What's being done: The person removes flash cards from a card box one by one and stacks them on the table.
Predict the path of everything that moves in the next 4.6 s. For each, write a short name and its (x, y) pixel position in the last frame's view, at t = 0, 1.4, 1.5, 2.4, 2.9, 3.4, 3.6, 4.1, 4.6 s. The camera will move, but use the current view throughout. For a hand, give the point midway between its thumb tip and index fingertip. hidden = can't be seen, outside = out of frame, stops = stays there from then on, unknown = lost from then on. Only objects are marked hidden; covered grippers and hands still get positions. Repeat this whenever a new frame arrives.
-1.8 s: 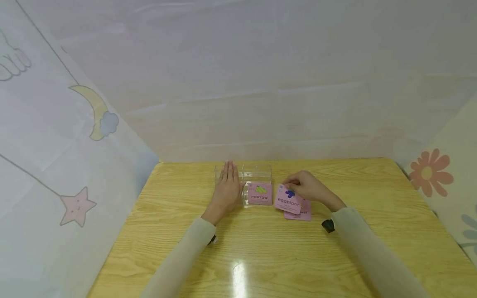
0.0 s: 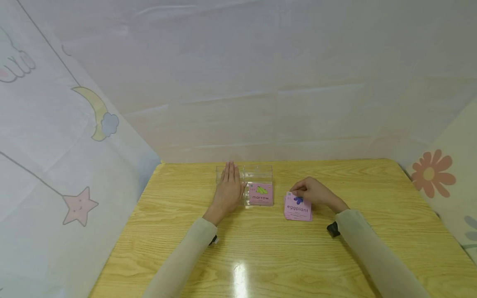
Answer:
right hand: (298, 193) (295, 191) (295, 190) (285, 181) (277, 182) (272, 182) (269, 183) (266, 186) (264, 188)

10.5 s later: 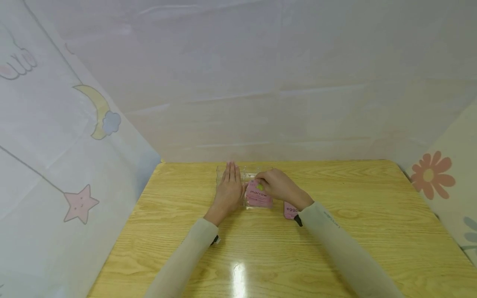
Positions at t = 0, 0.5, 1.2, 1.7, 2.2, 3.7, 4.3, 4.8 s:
pink marrow flash card: (258, 191) (261, 190) (267, 191) (282, 194) (293, 198) (298, 205) stops
right hand: (261, 183) (265, 180) (273, 180) (286, 182) (296, 185) (300, 193) stops

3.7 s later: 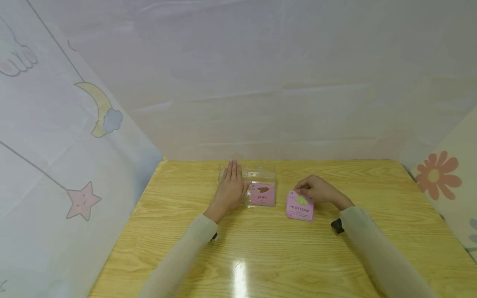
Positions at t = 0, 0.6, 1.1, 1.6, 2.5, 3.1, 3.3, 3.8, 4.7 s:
right hand: (302, 193) (299, 193) (301, 193) (300, 192) (295, 189) (289, 186) (287, 186) (279, 184) (266, 188)

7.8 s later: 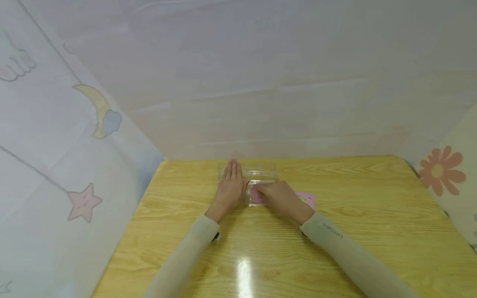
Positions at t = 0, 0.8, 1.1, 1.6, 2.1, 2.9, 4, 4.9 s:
pink yam flash card: (259, 195) (260, 196) (259, 195) (261, 189) (269, 189) (284, 193) (299, 202) (299, 202)
right hand: (262, 192) (261, 192) (262, 191) (265, 183) (273, 181) (289, 182) (301, 189) (301, 190)

